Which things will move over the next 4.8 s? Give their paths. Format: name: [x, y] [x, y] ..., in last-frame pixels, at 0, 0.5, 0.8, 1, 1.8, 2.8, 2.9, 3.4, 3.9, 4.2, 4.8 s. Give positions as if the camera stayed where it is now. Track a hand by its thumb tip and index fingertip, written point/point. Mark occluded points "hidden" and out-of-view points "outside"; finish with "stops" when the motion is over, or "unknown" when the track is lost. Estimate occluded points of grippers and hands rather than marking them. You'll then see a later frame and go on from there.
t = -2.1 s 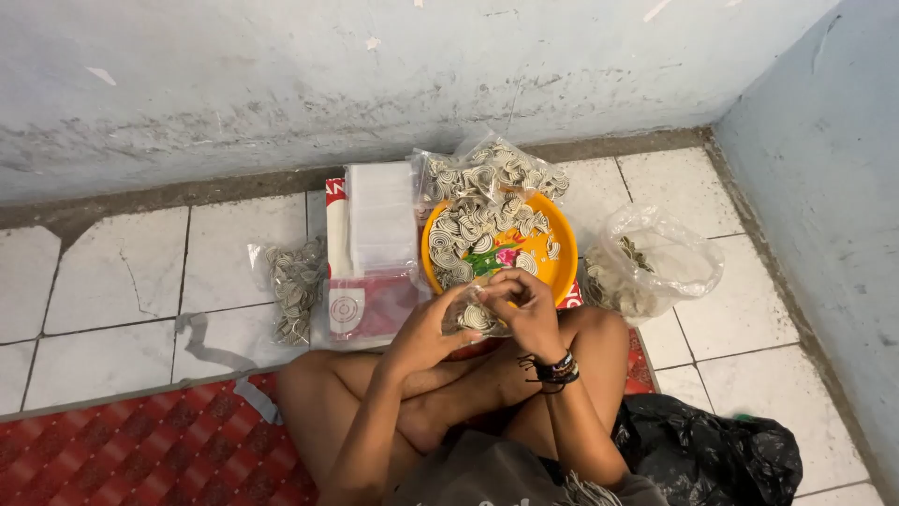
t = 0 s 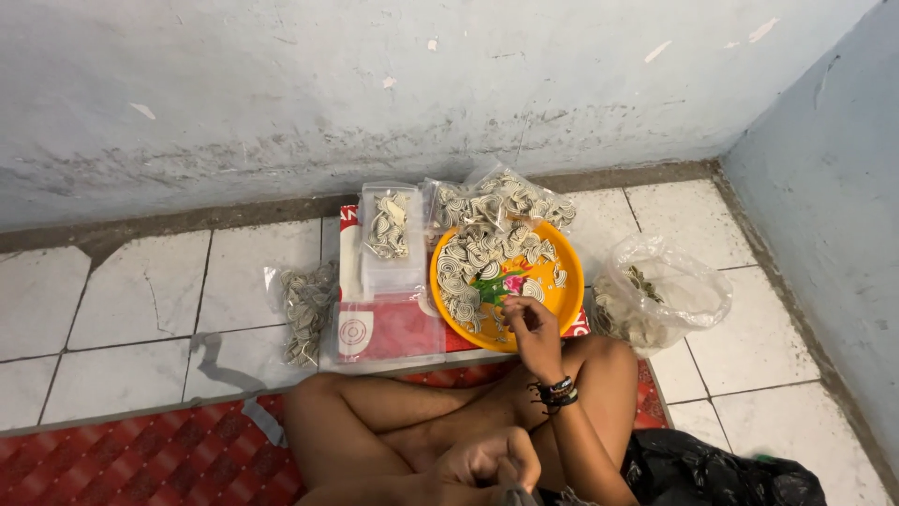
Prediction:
clear plastic zip bag: [391, 325] [391, 325] [391, 325] [391, 325] [390, 322] [448, 302] [441, 298] [460, 318] [487, 328] [496, 346] [496, 351]
right hand: [508, 309]/[502, 304] [498, 320]/[490, 313] [428, 358]/[422, 324] [431, 353]/[423, 327] [431, 351]/[429, 349] [494, 341]/[485, 331] [485, 351]/[476, 340] [506, 339]/[493, 317] [503, 329]/[512, 325] [500, 349]/[495, 341] [506, 366]/[510, 336]

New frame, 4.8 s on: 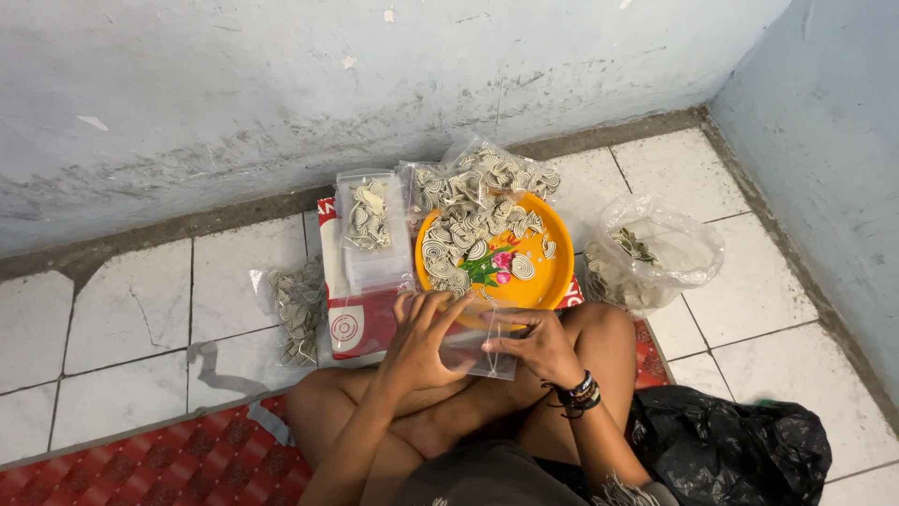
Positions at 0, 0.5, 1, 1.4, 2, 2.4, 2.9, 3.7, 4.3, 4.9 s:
clear plastic zip bag: [471, 337] [461, 307] [465, 311] [464, 305] [456, 312] [452, 319] [458, 320] [460, 321] [445, 322] [458, 314]
left hand: [467, 364]/[472, 292] [455, 356]/[409, 273] [418, 311]/[404, 287] [419, 315]/[394, 284] [401, 306]/[389, 291] [396, 307]/[387, 302] [404, 310]/[404, 307] [406, 319]/[408, 320] [381, 318]/[381, 320] [389, 315]/[394, 319]
right hand: [483, 351]/[484, 320] [496, 327]/[500, 301] [502, 329]/[498, 299] [499, 324]/[494, 297] [479, 357]/[481, 304] [481, 353]/[485, 300] [487, 345]/[487, 307] [495, 323]/[488, 312] [485, 354]/[475, 313] [501, 343]/[491, 303]

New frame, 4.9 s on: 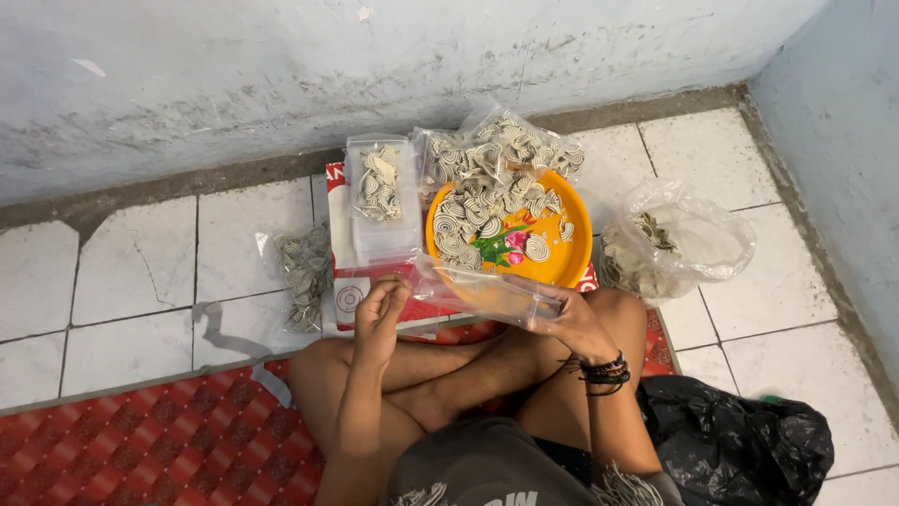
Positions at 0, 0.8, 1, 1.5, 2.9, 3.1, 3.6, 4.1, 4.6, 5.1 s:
clear plastic zip bag: [478, 292] [477, 297] [468, 289] [453, 301] [432, 272] stops
striped spiral cracker: hidden hidden hidden hidden [481, 264] [491, 255] [474, 260] [466, 267] [432, 274] hidden
left hand: [405, 288]/[411, 292] [426, 307]/[418, 274] [421, 293]/[408, 272] [474, 325]/[476, 283] [454, 288]/[423, 243] stops
right hand: [521, 325]/[511, 283] [519, 329]/[509, 296] [507, 323]/[507, 296] [474, 332]/[471, 308] [480, 272]/[490, 259] [488, 261]/[497, 248] [471, 266]/[478, 250] [472, 270]/[467, 255] [477, 266]/[477, 250] [473, 287]/[483, 259]

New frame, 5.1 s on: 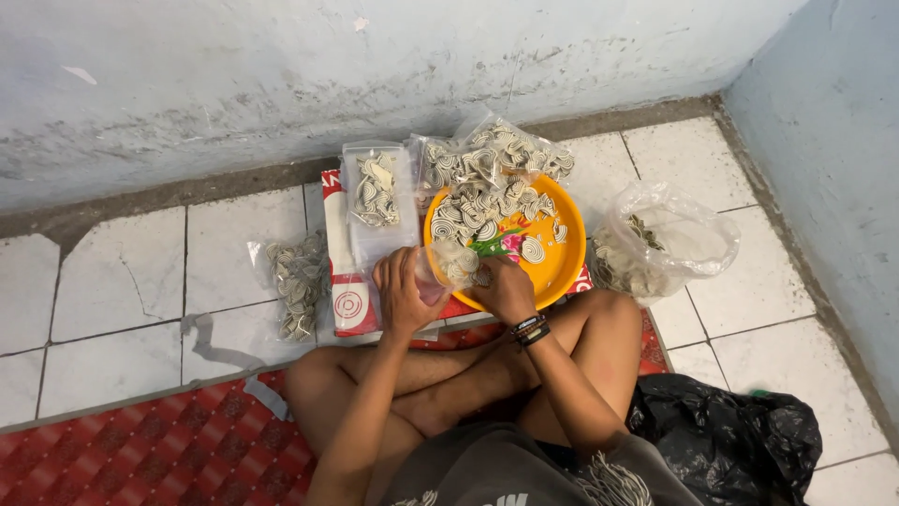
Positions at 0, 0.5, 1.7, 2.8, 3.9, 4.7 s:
right hand: [472, 292]/[481, 265] [486, 287]/[485, 270] [511, 267]/[518, 252] [485, 298]/[487, 287] [502, 284]/[486, 271] [506, 277]/[511, 255]

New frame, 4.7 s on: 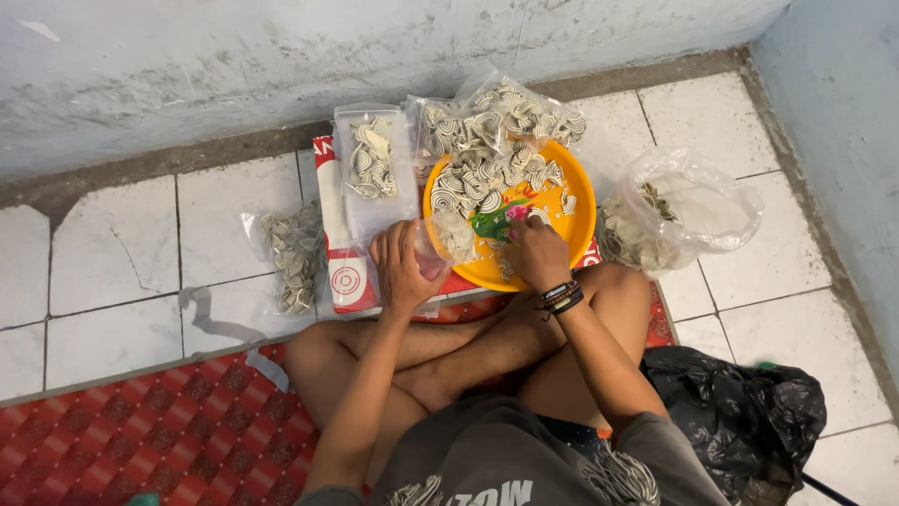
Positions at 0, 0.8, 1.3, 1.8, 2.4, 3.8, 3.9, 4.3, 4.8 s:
right hand: [507, 249]/[512, 226] [505, 269]/[509, 263] [503, 277]/[507, 268] [509, 276]/[510, 270] [508, 273]/[513, 270] [504, 273]/[506, 268] [506, 271]/[508, 267] [506, 258]/[509, 251] [461, 237]/[467, 228]

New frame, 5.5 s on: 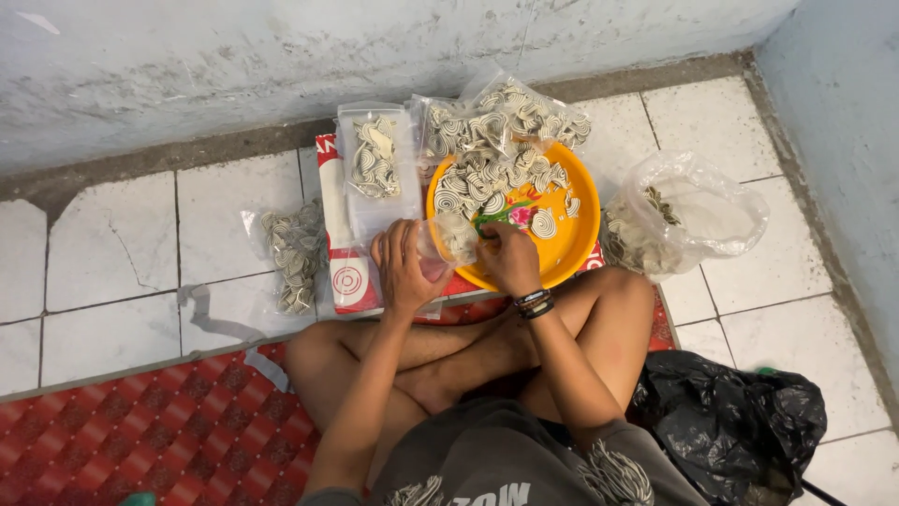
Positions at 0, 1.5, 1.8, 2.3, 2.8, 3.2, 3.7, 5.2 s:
right hand: [479, 250]/[483, 232] [475, 240]/[472, 232] [498, 241]/[499, 227] [467, 243]/[471, 228] [458, 240]/[461, 228] [462, 248]/[465, 238] [464, 258]/[464, 245] [467, 231]/[467, 218]

